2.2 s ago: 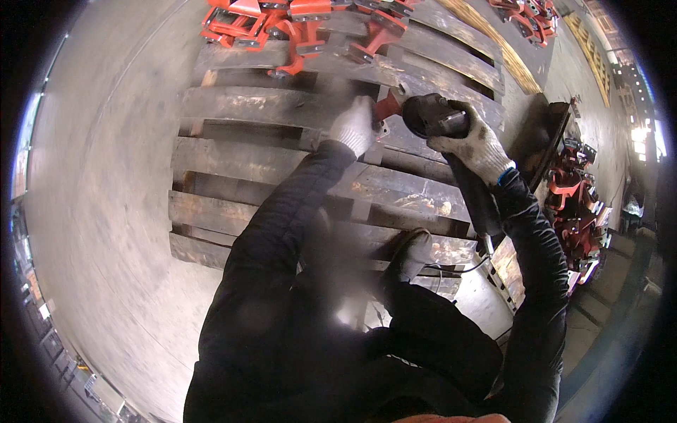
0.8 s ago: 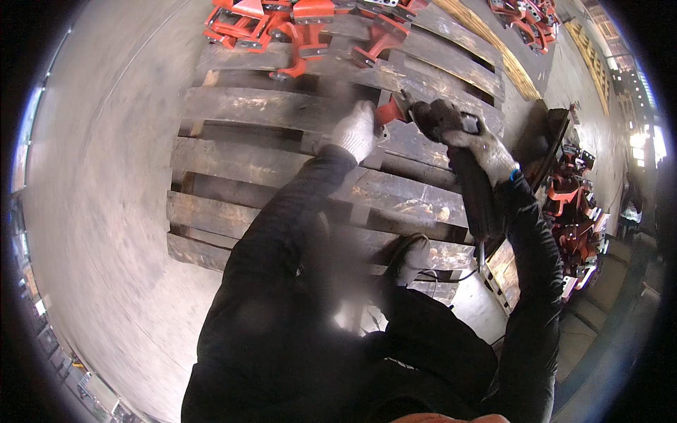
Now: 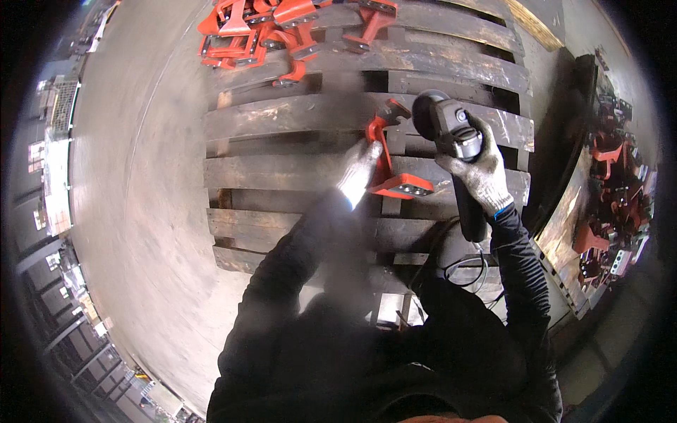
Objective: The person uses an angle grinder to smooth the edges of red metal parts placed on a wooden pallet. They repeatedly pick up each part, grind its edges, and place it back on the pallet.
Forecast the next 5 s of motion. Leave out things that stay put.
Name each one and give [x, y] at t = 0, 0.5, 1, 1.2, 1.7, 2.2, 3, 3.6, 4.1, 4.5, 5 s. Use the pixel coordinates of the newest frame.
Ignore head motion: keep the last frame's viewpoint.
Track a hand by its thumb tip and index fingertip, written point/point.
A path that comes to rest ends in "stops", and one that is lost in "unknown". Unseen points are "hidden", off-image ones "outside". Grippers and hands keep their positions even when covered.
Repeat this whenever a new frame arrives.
black angle grinder: [459, 150] [458, 157] [440, 146] [436, 140] [432, 136] [440, 134] [441, 163] [446, 168] [450, 164] [425, 138] [436, 150]
red metal bracket: [385, 157] [385, 156] [411, 164] [419, 169] [418, 163] [407, 153] [351, 125] [362, 126] [368, 123] [375, 126] [368, 121]
left hand: [379, 141]/[380, 143] [379, 143]/[385, 145] [402, 155]/[413, 158] [411, 165]/[418, 165] [407, 156]/[417, 156] [397, 149]/[407, 150] [350, 122]/[341, 122] [350, 119]/[357, 123] [349, 119]/[358, 119] [361, 121]/[367, 118] [349, 122]/[358, 120]
right hand: [442, 159]/[466, 116] [441, 160]/[460, 124] [434, 168]/[450, 126] [432, 168]/[447, 124] [432, 178]/[448, 132] [436, 184]/[452, 140] [430, 181]/[447, 134] [434, 181]/[448, 136] [434, 175]/[455, 130] [404, 154]/[430, 99] [417, 168]/[438, 119]

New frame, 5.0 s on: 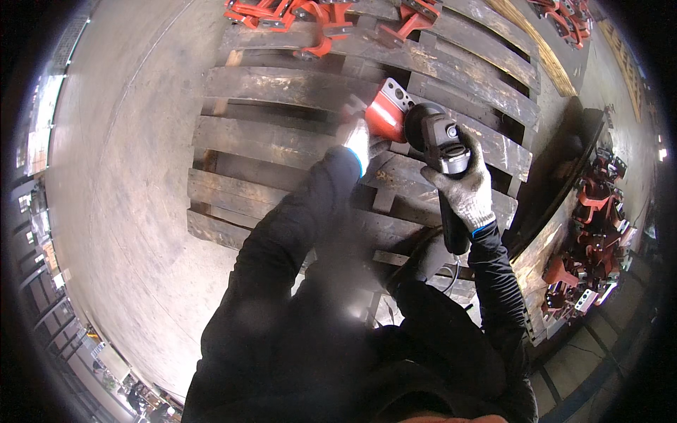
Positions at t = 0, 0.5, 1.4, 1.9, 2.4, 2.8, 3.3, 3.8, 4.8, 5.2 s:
black angle grinder: [449, 159] [456, 168] [478, 148] [459, 137] [454, 158] [452, 168] [450, 171] [450, 157] [445, 150] [444, 145]
red metal bracket: [381, 114] [378, 109] [413, 97] [409, 105] [408, 105] [414, 102] [418, 102] stops
left hand: [362, 110]/[370, 110] [355, 106]/[369, 105] [404, 106]/[390, 91] [401, 115]/[392, 97] [400, 115]/[391, 98] [402, 112]/[392, 95] stops
right hand: [428, 171]/[456, 130] [435, 182]/[464, 142] [462, 150]/[485, 123] [433, 110]/[438, 83] [441, 147]/[446, 129] [439, 170]/[460, 144] [433, 175]/[453, 143] [420, 137]/[441, 103] [431, 160]/[450, 123] [431, 154]/[452, 121]

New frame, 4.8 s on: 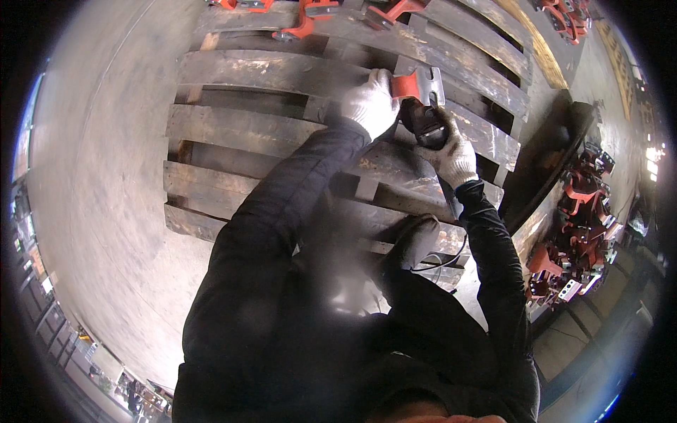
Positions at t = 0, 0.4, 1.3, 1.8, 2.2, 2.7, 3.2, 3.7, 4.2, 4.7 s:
black angle grinder: [432, 137] [431, 132] [430, 123] [427, 134] [447, 171] [438, 179] [459, 194] [471, 182] [473, 157] [480, 169]
red metal bracket: [407, 87] [407, 88] [407, 89] [402, 88] [370, 93] [606, 199] hidden hidden hidden hidden
red metal bracket: [398, 10] [398, 10] [398, 10] [398, 10] [398, 10] [398, 10] [398, 10] [398, 10] [391, 9] [363, 29]
left hand: [394, 100]/[381, 80] [392, 99]/[380, 81] [393, 103]/[382, 82] [392, 100]/[374, 74] [376, 102]/[357, 70] [605, 201]/[611, 175] [421, 22]/[406, 20] [308, 61]/[294, 40] [385, 37]/[348, 22] [359, 20]/[340, 10]
right hand: [418, 148]/[438, 110] [417, 141]/[440, 108] [409, 107]/[433, 81] [414, 147]/[434, 112] [438, 183]/[466, 154] [436, 193]/[444, 164] [448, 201]/[478, 173] [454, 190]/[481, 163] [457, 165]/[483, 143] [465, 172]/[491, 152]

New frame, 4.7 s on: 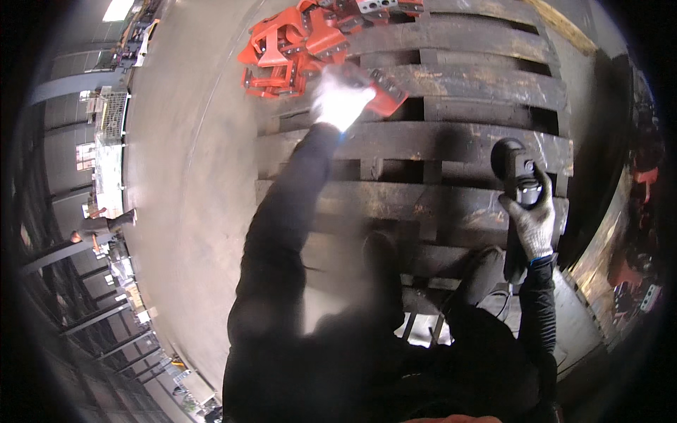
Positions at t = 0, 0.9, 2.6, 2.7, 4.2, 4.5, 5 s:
black angle grinder: [523, 190] [514, 199] [511, 169] [507, 168] [495, 148] [492, 135] [529, 185]
red metal bracket: [370, 93] [352, 164] [436, 131] [435, 132] [439, 131] [439, 131] [434, 126]
left hand: [364, 86]/[347, 82] [358, 181]/[343, 166] [433, 150]/[420, 137] [432, 150]/[419, 138] [436, 149]/[422, 140] [435, 150]/[421, 140] [427, 145]/[411, 127]
right hand: [505, 199]/[531, 167] [495, 208]/[521, 173] [489, 171]/[505, 126] [482, 169]/[500, 121] [469, 153]/[475, 98] [467, 138]/[472, 87] [518, 182]/[523, 147]

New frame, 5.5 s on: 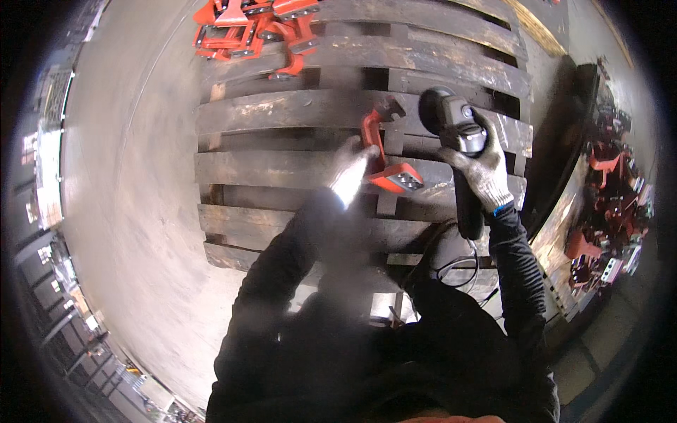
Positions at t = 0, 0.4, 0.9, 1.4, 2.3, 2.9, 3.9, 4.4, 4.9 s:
black angle grinder: [463, 148] [458, 151] [452, 151] [436, 143] [434, 141] [462, 163] [447, 163] [439, 167] [437, 148]
red metal bracket: [379, 150] [392, 155] [397, 155] [405, 162] [398, 153] [356, 126] [348, 124] [353, 124] [360, 119]
left hand: [376, 147]/[372, 144] [385, 157]/[388, 153] [390, 159]/[397, 153] [389, 155]/[404, 159] [380, 148]/[396, 148] [346, 121]/[346, 125] [340, 121]/[334, 118] [333, 122]/[346, 119] [341, 115]/[355, 116]
right hand: [444, 152]/[472, 113] [440, 153]/[463, 115] [439, 159]/[462, 121] [433, 173]/[446, 125] [428, 173]/[442, 129] [444, 175]/[469, 137] [429, 175]/[447, 131] [427, 173]/[440, 136] [418, 164]/[444, 113]

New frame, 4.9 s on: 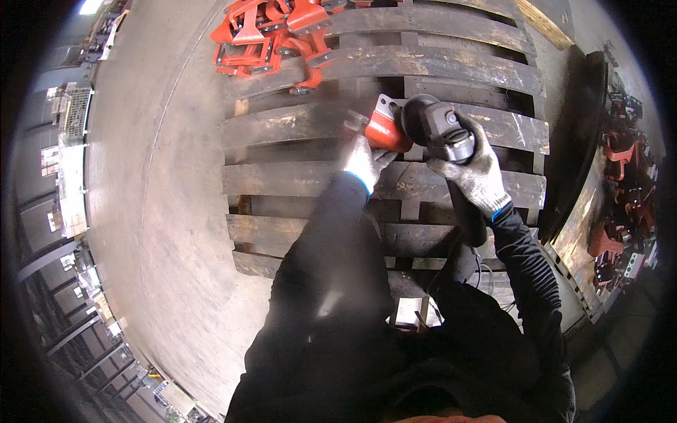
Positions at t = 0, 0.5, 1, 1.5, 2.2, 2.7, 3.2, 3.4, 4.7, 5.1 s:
black angle grinder: [453, 150] [440, 148] [443, 162] [456, 164] [486, 150] [461, 124] [460, 132] [461, 153] stops
red metal bracket: [381, 127] [379, 129] [374, 128] [369, 124] [381, 117] [401, 116] [406, 114] [402, 112] [411, 109] [413, 108]
left hand: [362, 124]/[375, 125] [370, 130]/[382, 129] [343, 122]/[371, 127] [347, 122]/[361, 121] [383, 118]/[377, 109] [401, 127]/[387, 112] [402, 123]/[389, 109] [400, 123]/[389, 110] [404, 121]/[391, 104] [407, 122]/[393, 103]
right hand: [435, 166]/[457, 115] [424, 164]/[440, 113] [428, 181]/[446, 132] [438, 179]/[458, 131] [466, 156]/[489, 120] [436, 117]/[445, 81] [435, 118]/[442, 94] [442, 139]/[454, 115] [426, 138]/[433, 100] [431, 148]/[437, 119]

